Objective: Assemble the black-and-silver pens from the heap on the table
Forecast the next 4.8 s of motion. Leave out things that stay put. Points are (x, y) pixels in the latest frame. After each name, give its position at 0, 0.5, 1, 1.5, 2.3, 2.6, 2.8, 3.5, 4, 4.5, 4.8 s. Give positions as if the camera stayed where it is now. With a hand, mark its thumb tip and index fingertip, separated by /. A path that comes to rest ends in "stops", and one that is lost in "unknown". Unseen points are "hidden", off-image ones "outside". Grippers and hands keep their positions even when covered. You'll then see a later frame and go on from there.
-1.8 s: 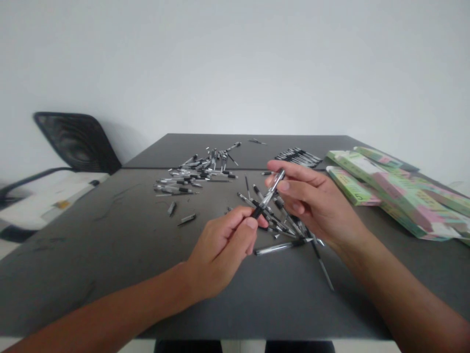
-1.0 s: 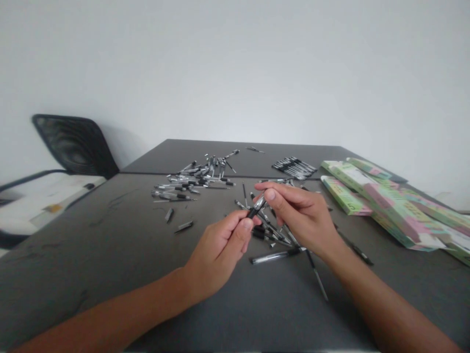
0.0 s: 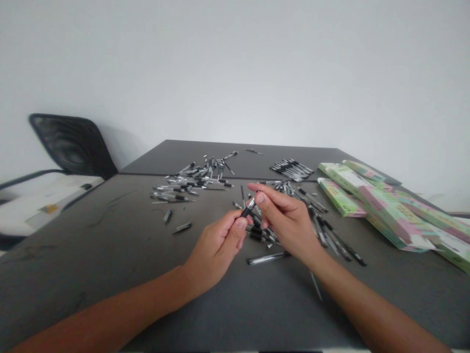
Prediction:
black-and-silver pen: (246, 212) (244, 208) (300, 144) (279, 173) (284, 175) (283, 171) hidden hidden hidden hidden hidden
clear pen cap with black clip: (252, 203) (251, 192) (297, 133) hidden hidden hidden hidden hidden hidden hidden hidden
left hand: (245, 219)/(252, 226) (238, 213)/(247, 235) (223, 215)/(236, 211) (227, 225)/(236, 211) (235, 218)/(238, 214) (233, 214)/(235, 212) (216, 196)/(218, 199) (148, 201)/(148, 203) (168, 200)/(166, 199) (173, 196)/(176, 195) (176, 197)/(179, 197)
right hand: (254, 199)/(245, 186) (243, 213)/(230, 213) (297, 148)/(296, 152) (275, 174)/(276, 170) (285, 176)/(286, 171) (280, 169)/(284, 166) (265, 172)/(268, 168) (288, 175)/(291, 180) (277, 186)/(280, 188) (273, 188)/(275, 192) (270, 191)/(272, 195)

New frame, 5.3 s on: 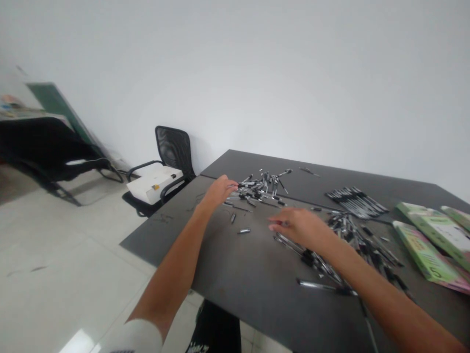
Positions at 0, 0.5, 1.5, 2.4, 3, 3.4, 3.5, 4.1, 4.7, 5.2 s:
clear pen barrel with black grip: (235, 187) (232, 177) (265, 196) (291, 229) (292, 225) (260, 183) (242, 173) (223, 165) stops
thin ink refill: (241, 209) (242, 210) (320, 208) (350, 231) hidden hidden hidden hidden hidden hidden
thin ink refill: hidden hidden hidden hidden hidden hidden hidden (231, 205) (269, 214) (263, 203)
left hand: (236, 188)/(238, 187) (233, 178)/(235, 175) (270, 196)/(270, 194) (298, 233)/(301, 231) (297, 229)/(299, 226) (262, 186)/(262, 181) (245, 174)/(245, 169) (225, 166)/(227, 164) stops
right hand: (272, 226)/(268, 223) (247, 210)/(246, 213) (339, 216)/(327, 205) (402, 222)/(371, 228) (341, 226)/(334, 203) (327, 223)/(324, 211) (298, 231)/(294, 225) (234, 206)/(232, 205) (270, 217)/(267, 214) (263, 205)/(263, 201)

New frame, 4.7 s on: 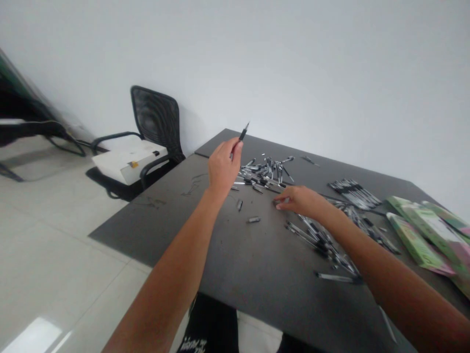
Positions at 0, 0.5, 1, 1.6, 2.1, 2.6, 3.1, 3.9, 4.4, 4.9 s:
clear pen barrel with black grip: (239, 142) (239, 141) (241, 142) (246, 144) (247, 145) (248, 146) (250, 147) (298, 185) (323, 222) (332, 231)
thin ink refill: (281, 202) (273, 189) (270, 191) (276, 196) stops
small silver pen tip: hidden hidden hidden hidden hidden hidden (261, 185) (341, 200) (366, 225) (381, 235)
left hand: (240, 144)/(242, 141) (241, 144)/(242, 141) (242, 144)/(243, 141) (246, 146)/(247, 143) (248, 148)/(249, 145) (248, 148)/(250, 145) (251, 150)/(252, 146) (301, 189)/(302, 184) (327, 226)/(329, 221) (332, 235)/(336, 231)
right hand: (278, 205)/(274, 201) (271, 191)/(268, 187) (265, 185)/(267, 187) (263, 187)/(266, 184) (266, 185)/(267, 189) (263, 185)/(263, 186) (259, 187)/(264, 188) (346, 194)/(348, 213) (368, 229)/(358, 221) (376, 239)/(380, 228)

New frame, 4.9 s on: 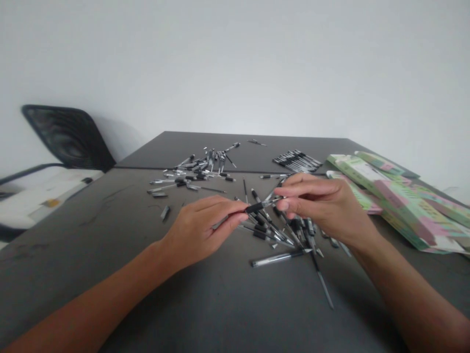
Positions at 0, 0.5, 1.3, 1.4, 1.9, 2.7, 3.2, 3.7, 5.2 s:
clear pen barrel with black grip: (242, 212) (244, 213) (244, 215) (243, 214) (254, 215) (257, 226) (257, 230) (259, 228) (260, 224)
small silver pen tip: (278, 199) (276, 202) (270, 206) (270, 204) (274, 198) (269, 203) (269, 204) (266, 201) (272, 198)
left hand: (243, 215)/(247, 210) (245, 217)/(248, 211) (243, 218)/(250, 211) (243, 217)/(250, 210) (252, 222)/(256, 218) (258, 231)/(263, 231) (259, 233)/(265, 239) (263, 231)/(267, 238) (264, 234)/(268, 239)
right hand: (275, 206)/(275, 192) (278, 210)/(271, 197) (275, 210)/(265, 184) (274, 207)/(266, 183) (267, 204)/(265, 194) (259, 213)/(259, 205) (253, 217)/(258, 215) (268, 203)/(253, 204) (290, 174)/(263, 174)

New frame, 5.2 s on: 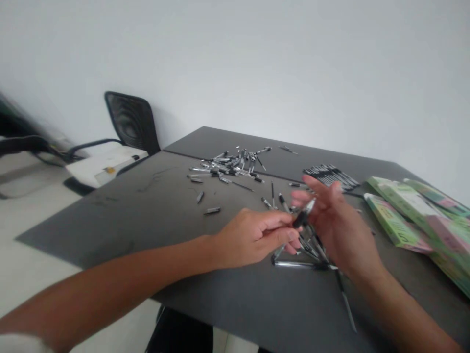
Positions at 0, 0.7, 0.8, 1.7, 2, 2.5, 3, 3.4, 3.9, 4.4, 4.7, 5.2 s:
clear pen barrel with black grip: (295, 226) (325, 242) (323, 239) (294, 239) (294, 244) (295, 244) (297, 246) (298, 246) (301, 248) (298, 241) stops
small silver pen tip: (311, 204) (361, 230) (362, 223) (319, 229) (320, 237) (322, 238) hidden hidden hidden hidden hidden hidden
clear pen cap with black clip: (212, 211) (208, 207) (210, 207) (346, 216) (353, 230) (350, 236) (351, 241) (356, 241) (337, 244) (326, 238) stops
left hand: (299, 234)/(300, 241) (319, 269)/(330, 243) (316, 265)/(326, 240) (296, 245)/(293, 248) (291, 250)/(294, 250) (293, 250)/(298, 250) (294, 250)/(300, 253) (295, 251)/(300, 253) (294, 252)/(297, 250) (291, 245)/(294, 244) stops
right hand: (334, 185)/(301, 181) (210, 210)/(208, 209) (212, 210)/(211, 210) (353, 213)/(327, 208) (352, 229)/(337, 223) (349, 232)/(335, 227) (350, 238)/(336, 232) (358, 237)/(344, 235) (336, 246)/(323, 231) (326, 239)/(318, 230) (325, 237)/(316, 229) (324, 236)/(316, 230)

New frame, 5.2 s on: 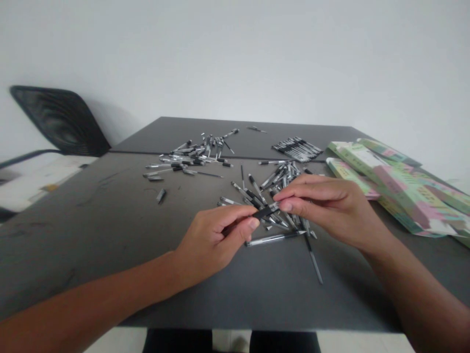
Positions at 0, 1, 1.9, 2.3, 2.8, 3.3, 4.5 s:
clear pen barrel with black grip: (258, 215) (287, 138) (282, 155) (287, 157) (287, 156) (287, 155) hidden
clear pen cap with black clip: (275, 207) (277, 128) hidden hidden hidden hidden hidden
left hand: (253, 221)/(260, 220) (240, 202)/(255, 194) (256, 231)/(262, 205) (255, 230)/(261, 208) (255, 230)/(260, 209) (255, 229)/(260, 210) (151, 171)/(148, 173)
right hand: (279, 206)/(273, 202) (280, 135)/(286, 144) (277, 152)/(283, 151) (285, 156)/(289, 156) (286, 155)/(290, 157) (286, 155)/(290, 155) (264, 197)/(279, 211)

